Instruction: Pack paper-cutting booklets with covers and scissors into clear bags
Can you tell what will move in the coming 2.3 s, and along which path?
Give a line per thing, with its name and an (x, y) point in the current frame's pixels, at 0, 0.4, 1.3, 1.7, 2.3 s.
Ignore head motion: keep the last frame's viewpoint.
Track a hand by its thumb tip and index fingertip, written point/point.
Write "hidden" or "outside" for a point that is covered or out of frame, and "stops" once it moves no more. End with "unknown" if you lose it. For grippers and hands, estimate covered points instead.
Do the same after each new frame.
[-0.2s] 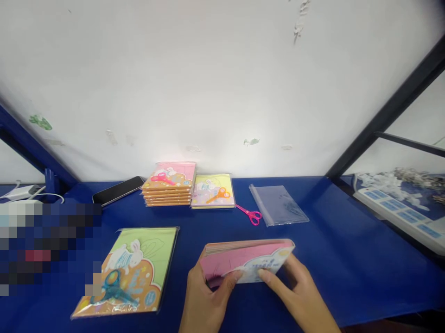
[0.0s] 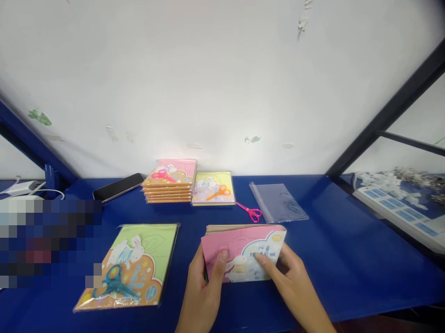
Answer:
pink booklet with pale blue rabbit cover: (243, 253) (251, 261) (254, 284) (258, 285) (252, 251)
left hand: (228, 250)/(226, 242) (224, 261)/(218, 247) (248, 301)/(230, 266) (237, 281)/(233, 262) (239, 265)/(226, 240)
right hand: (257, 251)/(252, 242) (263, 265)/(260, 253) (299, 260)/(285, 259) (303, 263)/(292, 259) (294, 233)/(277, 231)

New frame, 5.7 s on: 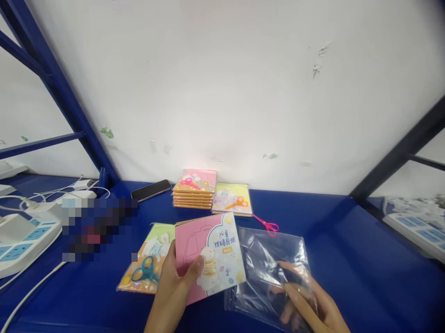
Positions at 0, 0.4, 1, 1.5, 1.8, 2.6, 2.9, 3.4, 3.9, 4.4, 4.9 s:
pink booklet with pale blue rabbit cover: (210, 256) (219, 262) (219, 276) (223, 269) (231, 268) (260, 264) (256, 283) (251, 285) (253, 282) stops
clear plastic bag: hidden hidden (286, 279) (271, 272) (270, 270) (269, 260) (256, 280) (251, 282) (253, 280) stops
pink scissors: (267, 225) (267, 225) (267, 225) (267, 225) (267, 225) (267, 225) (267, 225) (274, 225) (270, 267) (267, 236) (254, 242)
left hand: (206, 250)/(192, 233) (212, 250)/(198, 233) (212, 261)/(199, 243) (216, 258)/(199, 242) unknown

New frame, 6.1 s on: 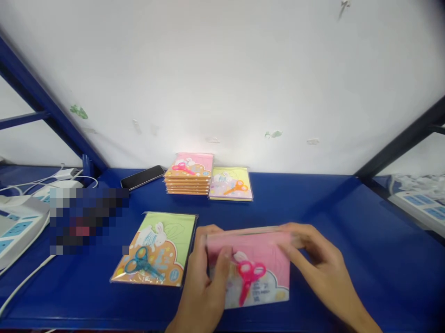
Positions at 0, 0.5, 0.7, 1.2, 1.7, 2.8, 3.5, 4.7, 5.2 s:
pink booklet with pale blue rabbit cover: (249, 268) (255, 271) (257, 271) (257, 271) (257, 270) (255, 272) (273, 244) (233, 178) (233, 178)
clear plastic bag: (249, 266) (255, 270) (257, 269) (257, 270) (257, 270) (255, 271) (273, 243) (233, 178) (233, 178)
pink scissors: (248, 277) (250, 272) (251, 272) (251, 272) (252, 272) (250, 273) (270, 242) (231, 177) (231, 177)
bagged green booklet with blue scissors: (157, 248) (157, 248) (157, 248) (157, 248) (157, 248) (157, 248) (164, 248) (208, 281) (207, 279)
left hand: (226, 244)/(223, 239) (226, 234)/(228, 226) (235, 236)/(237, 219) (234, 239)/(242, 233) (244, 242)/(247, 237) (225, 249)/(234, 229) (169, 252)/(165, 226) (192, 246)/(196, 219) (192, 240)/(201, 239)
right hand: (280, 244)/(277, 231) (275, 233)/(267, 233) (276, 234)/(268, 233) (279, 238)/(273, 241) (282, 248)/(268, 241) (307, 287)/(312, 322) (296, 243)/(291, 238) (234, 237)/(228, 238) (238, 250)/(227, 244)

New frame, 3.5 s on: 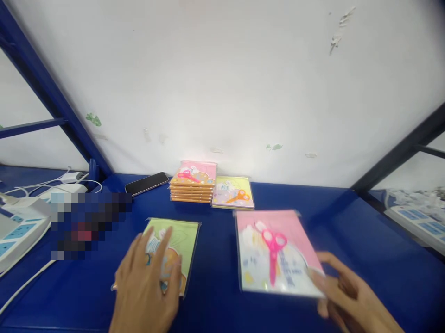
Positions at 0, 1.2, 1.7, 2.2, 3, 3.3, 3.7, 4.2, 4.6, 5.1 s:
pink booklet with pale blue rabbit cover: (277, 252) (237, 187) (237, 187) (237, 187) (237, 187) (237, 187) (237, 187) (237, 187) (237, 187) hidden
clear plastic bag: (277, 251) (237, 187) (237, 187) (237, 187) (237, 187) (237, 187) (237, 187) (237, 187) (237, 187) hidden
pink scissors: (274, 251) (235, 185) (235, 185) (235, 185) (235, 185) (235, 185) (235, 185) (235, 185) hidden hidden
bagged green booklet with blue scissors: (167, 254) (210, 291) (210, 289) (210, 289) (212, 290) (213, 293) (214, 293) (230, 274) (250, 186) (238, 188)
left hand: (175, 258)/(172, 231) (196, 253)/(201, 226) (196, 247)/(204, 246) (203, 250)/(210, 253) (205, 242)/(210, 234) (204, 249)/(212, 248) (212, 255)/(212, 253) (217, 228)/(215, 219) (194, 217)/(195, 221) (192, 230)/(195, 234)
right hand: (300, 252)/(294, 247) (238, 245)/(231, 246) (242, 259)/(231, 252) (238, 260)/(230, 257) (242, 257)/(234, 255) (242, 262)/(234, 256) (240, 254)/(240, 244) (253, 230)/(246, 232) (261, 174)/(258, 178) (260, 170)/(261, 172)

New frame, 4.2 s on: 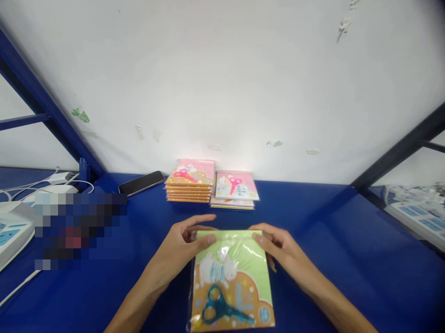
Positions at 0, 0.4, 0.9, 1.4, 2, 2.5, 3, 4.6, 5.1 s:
bagged green booklet with blue scissors: (231, 280) (250, 186) (237, 187) stops
pink booklet with pumpkin outline: (191, 172) (191, 172) (191, 172) (193, 173) (223, 260) (267, 268) (275, 255) (219, 250) (229, 251)
clear plastic bag: (191, 172) (191, 172) (191, 172) (193, 173) (223, 258) (266, 267) (274, 254) (286, 230) (286, 230)
orange rabbit cover with pink scissors: (188, 176) (188, 176) (188, 176) (192, 178) (216, 272) (273, 283) (289, 261) (230, 250) (241, 249)
left hand: (216, 233)/(214, 221) (191, 220)/(192, 223) (189, 234)/(193, 237) (191, 193)/(201, 176) unknown
right hand: (254, 233)/(246, 234) (261, 173)/(258, 176) (260, 168)/(260, 170) (264, 208)/(260, 208) (247, 258)/(229, 239) (273, 242)/(265, 249) (278, 216)/(265, 243) (297, 195)/(293, 195) unknown

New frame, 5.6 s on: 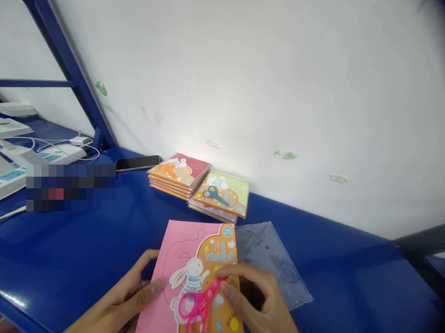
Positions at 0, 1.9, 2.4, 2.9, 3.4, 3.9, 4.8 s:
pink booklet with pumpkin outline: (193, 277) (161, 246) (176, 251) stops
orange rabbit cover with pink scissors: (207, 285) hidden (296, 242) (304, 248) stops
red booklet with orange cover and scissors: (179, 170) (179, 170) (179, 170) (184, 171) (169, 239) (201, 290) (239, 261)
clear plastic bag: (179, 170) (179, 170) (179, 170) (184, 171) (171, 239) (203, 290) (203, 286)
left hand: (169, 274)/(170, 253) (139, 242)/(144, 235) (150, 228)/(151, 226) (164, 185)/(178, 172) (139, 247)/(165, 246) (167, 285)/(196, 267) (172, 267)/(207, 262)

